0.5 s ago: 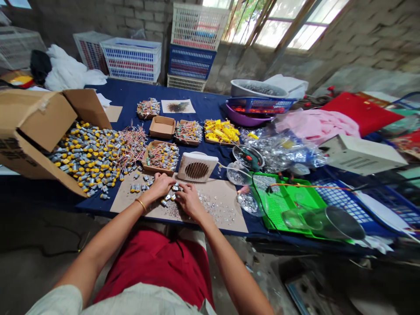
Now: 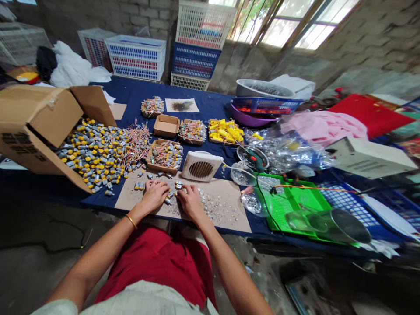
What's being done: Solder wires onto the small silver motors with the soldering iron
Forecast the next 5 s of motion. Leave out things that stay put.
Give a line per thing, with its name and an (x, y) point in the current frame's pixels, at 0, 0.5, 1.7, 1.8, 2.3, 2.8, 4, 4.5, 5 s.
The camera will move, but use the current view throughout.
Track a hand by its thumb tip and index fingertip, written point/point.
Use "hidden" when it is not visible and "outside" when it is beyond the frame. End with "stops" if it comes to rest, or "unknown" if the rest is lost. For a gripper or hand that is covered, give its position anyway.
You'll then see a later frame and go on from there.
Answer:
small silver motor with yellow cap: hidden hidden (166, 191) (166, 191) (166, 191) (164, 195) (171, 208) stops
left hand: (168, 193)/(170, 191) (168, 177)/(170, 178) (164, 204)/(167, 198) (164, 204)/(166, 201) (169, 208)/(171, 208) (167, 198)/(167, 195) (169, 206)/(169, 207) (167, 196)/(171, 194) (167, 197)/(172, 193)
right hand: (178, 194)/(176, 193) (176, 199)/(169, 192) (175, 202)/(174, 197) (174, 201)/(172, 198) (175, 209)/(174, 205) (174, 206)/(173, 204) (175, 207)/(174, 207) (183, 193)/(181, 190) (181, 186)/(178, 185)

